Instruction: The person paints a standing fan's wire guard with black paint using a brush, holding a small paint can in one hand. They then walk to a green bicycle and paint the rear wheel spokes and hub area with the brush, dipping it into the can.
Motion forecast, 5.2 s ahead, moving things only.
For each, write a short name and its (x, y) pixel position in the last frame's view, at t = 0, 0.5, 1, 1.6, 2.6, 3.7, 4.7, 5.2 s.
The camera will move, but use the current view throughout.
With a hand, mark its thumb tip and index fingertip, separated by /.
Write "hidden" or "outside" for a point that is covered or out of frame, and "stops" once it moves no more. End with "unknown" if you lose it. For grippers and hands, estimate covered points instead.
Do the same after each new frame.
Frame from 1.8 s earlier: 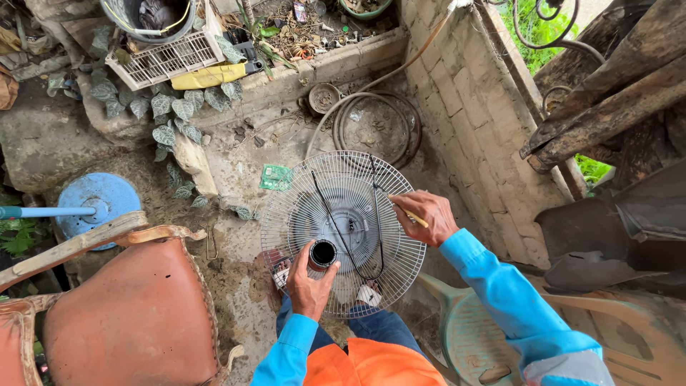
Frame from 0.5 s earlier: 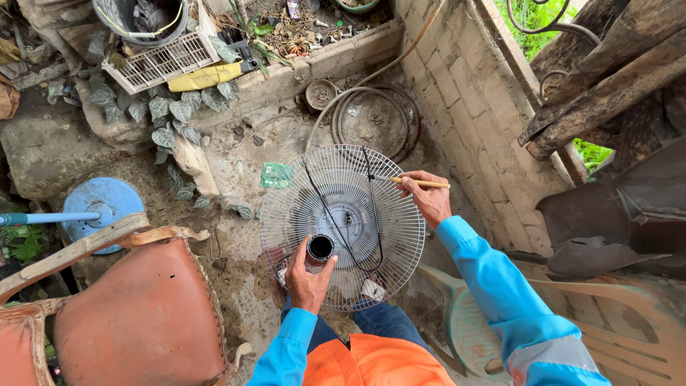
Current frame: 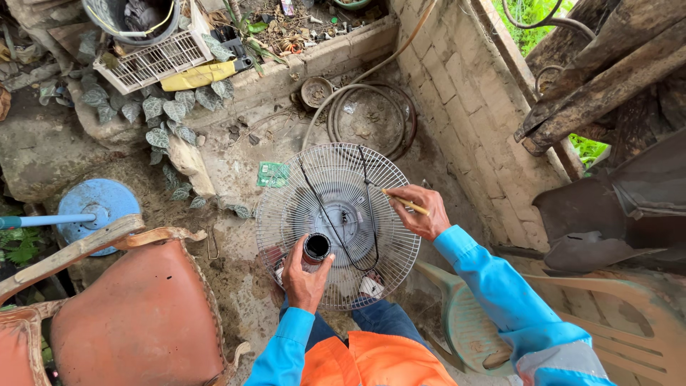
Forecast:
small can of black paint: (316, 250) (316, 249) (315, 250) (316, 250) (320, 246) (361, 248) (327, 254) (325, 255)
wooden-handled paintbrush: (401, 200) (399, 202) (400, 195) (398, 194) (411, 220) (396, 254) (403, 215) (401, 224)
left hand: (332, 256)/(307, 234) (331, 256)/(306, 234) (331, 256)/(307, 234) (332, 257)/(307, 234) (336, 254)/(311, 230) (371, 261)/(355, 230) (342, 265)/(319, 240) (339, 265)/(316, 240)
right hand: (387, 198)/(383, 189) (386, 201)/(383, 191) (385, 191)/(382, 180) (384, 192)/(382, 181) (398, 224)/(393, 215) (388, 259)/(381, 250) (393, 214)/(391, 204) (392, 224)/(387, 212)

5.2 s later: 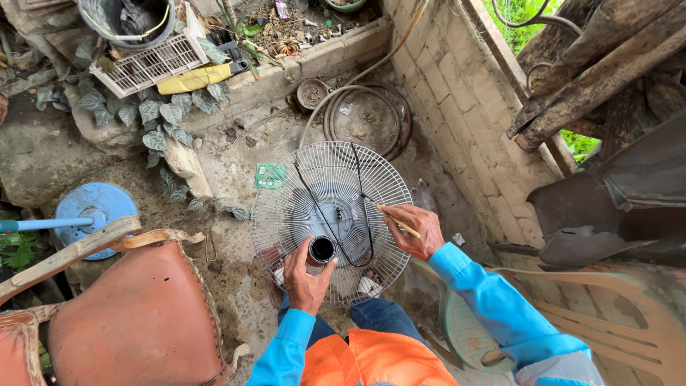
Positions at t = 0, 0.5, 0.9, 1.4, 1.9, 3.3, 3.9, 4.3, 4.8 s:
small can of black paint: (320, 252) (320, 253) (322, 252) (346, 252) (345, 251) (317, 253) stops
wooden-handled paintbrush: (394, 219) (399, 241) (409, 244) (382, 262) (389, 263) (402, 249) (405, 254) (404, 250) (391, 212)
left hand: (334, 262)/(311, 237) (336, 263)/(312, 238) (336, 262)/(314, 237) (356, 264)/(337, 235) (356, 264)/(336, 236) (331, 262)/(307, 238) stops
right hand: (386, 219)/(381, 207) (391, 242)/(386, 229) (398, 246)/(393, 238) (373, 269)/(363, 257) (381, 269)/(370, 257) (394, 249)/(388, 238) (398, 254)/(392, 244) (394, 249)/(389, 240) (383, 213)/(378, 203)

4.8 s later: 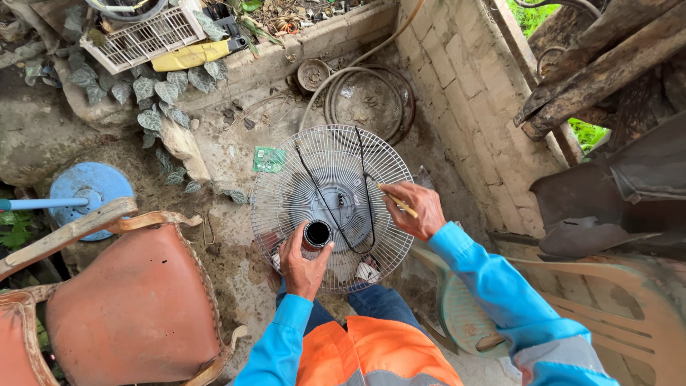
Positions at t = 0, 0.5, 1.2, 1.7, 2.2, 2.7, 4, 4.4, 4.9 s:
small can of black paint: (316, 236) (317, 237) (314, 239) (312, 242) (316, 248) (319, 243) (275, 314) (263, 318) (278, 306)
wooden-handled paintbrush: (394, 199) (405, 252) (410, 255) (425, 255) (446, 248) (445, 239) (405, 328) (415, 313) (395, 184)
left hand: (331, 245)/(306, 221) (332, 246)/(308, 222) (329, 246)/(303, 224) (332, 247)/(310, 228) (338, 250)/(316, 233) (338, 246)/(320, 232) (294, 320)/(266, 297) (280, 323)/(250, 302) (298, 306)/(264, 292)
right hand: (386, 200)/(382, 189) (397, 254)/(392, 242) (401, 256)/(398, 246) (419, 254)/(416, 246) (442, 245)/(434, 239) (442, 237)/(435, 231) (406, 328)/(401, 313) (407, 310)/(407, 294) (388, 186)/(385, 171)

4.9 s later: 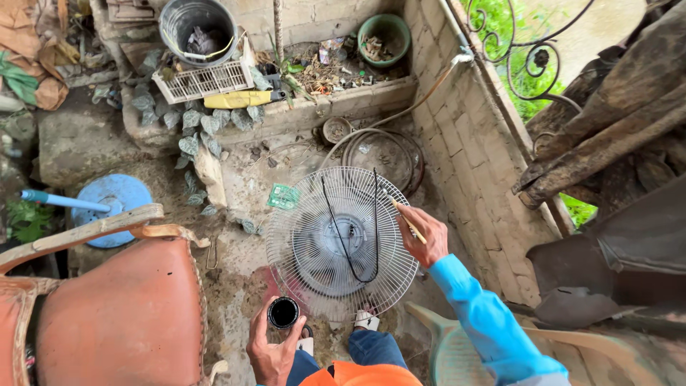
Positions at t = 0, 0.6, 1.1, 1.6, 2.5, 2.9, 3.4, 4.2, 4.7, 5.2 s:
small can of black paint: (282, 315) (294, 318) (289, 318) (294, 313) (301, 315) (301, 314) (300, 312) (299, 360) outside outside
wooden-handled paintbrush: (404, 216) (403, 210) (399, 227) (401, 256) (390, 313) (394, 312) (401, 303) (393, 259) (378, 255) (373, 257)
left hand: (300, 319)/(272, 299) (311, 319)/(282, 302) (307, 321)/(278, 302) (312, 318)/(287, 296) (318, 322)/(296, 295) (318, 320)/(296, 293) (317, 317)/(293, 294) (316, 357)/(285, 345) outside/(259, 384) outside/(257, 385)
right hand: (397, 217)/(397, 204) (392, 206)/(391, 193) (387, 221)/(387, 208) (393, 256)/(390, 243) (384, 315)/(381, 301) (390, 314)/(385, 299) (391, 302)/(390, 292) (388, 262)/(385, 253) (371, 256)/(367, 248) (363, 255)/(360, 245)

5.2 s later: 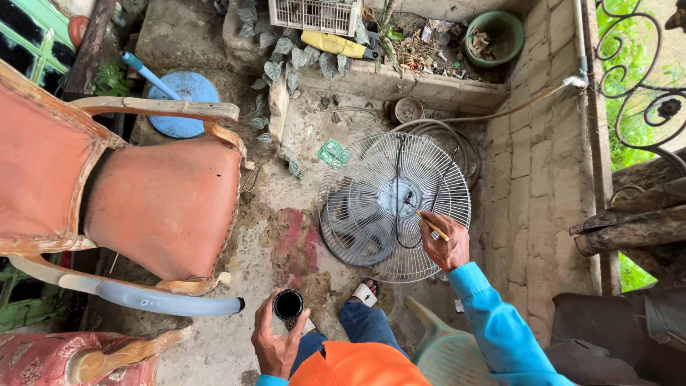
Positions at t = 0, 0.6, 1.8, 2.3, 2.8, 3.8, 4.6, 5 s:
small can of black paint: (287, 307) (299, 299) (307, 299) (309, 297) (311, 292) stops
wooden-handled paintbrush: (429, 223) (438, 221) (436, 225) (430, 227) (437, 213) (436, 216) (434, 220) (440, 210)
left hand: (304, 311)/(278, 291) (314, 302)/(288, 283) (324, 302)/(297, 281) (325, 301)/(300, 280) (327, 296)/(302, 275) stops
right hand: (420, 218)/(420, 208) (432, 220)/(431, 210) (428, 224)/(427, 212) (425, 226)/(422, 215) (430, 213)/(428, 201) (429, 215)/(427, 204) (427, 219)/(424, 209) (431, 208)/(431, 198)

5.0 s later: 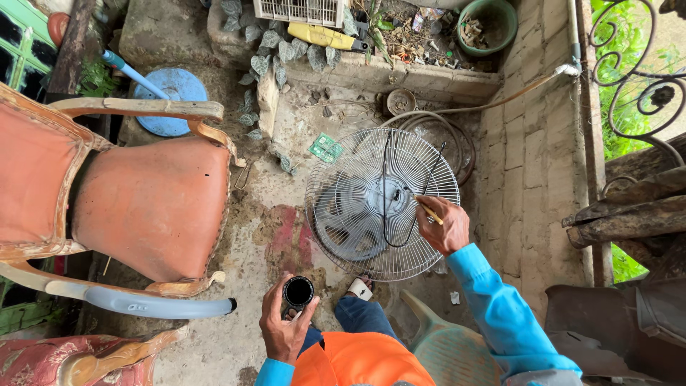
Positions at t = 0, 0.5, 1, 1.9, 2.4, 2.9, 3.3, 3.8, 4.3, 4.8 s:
small can of black paint: (297, 295) (293, 296) (269, 306) hidden hidden hidden outside outside outside outside
wooden-handled paintbrush: (426, 209) (419, 210) (399, 253) hidden hidden outside outside outside outside outside
left hand: (314, 299)/(287, 275) (311, 298)/(285, 276) (288, 304)/(257, 285) (262, 294)/(228, 272) unknown
right hand: (417, 207)/(416, 197) (410, 207)/(408, 196) (389, 247)/(386, 239) unknown

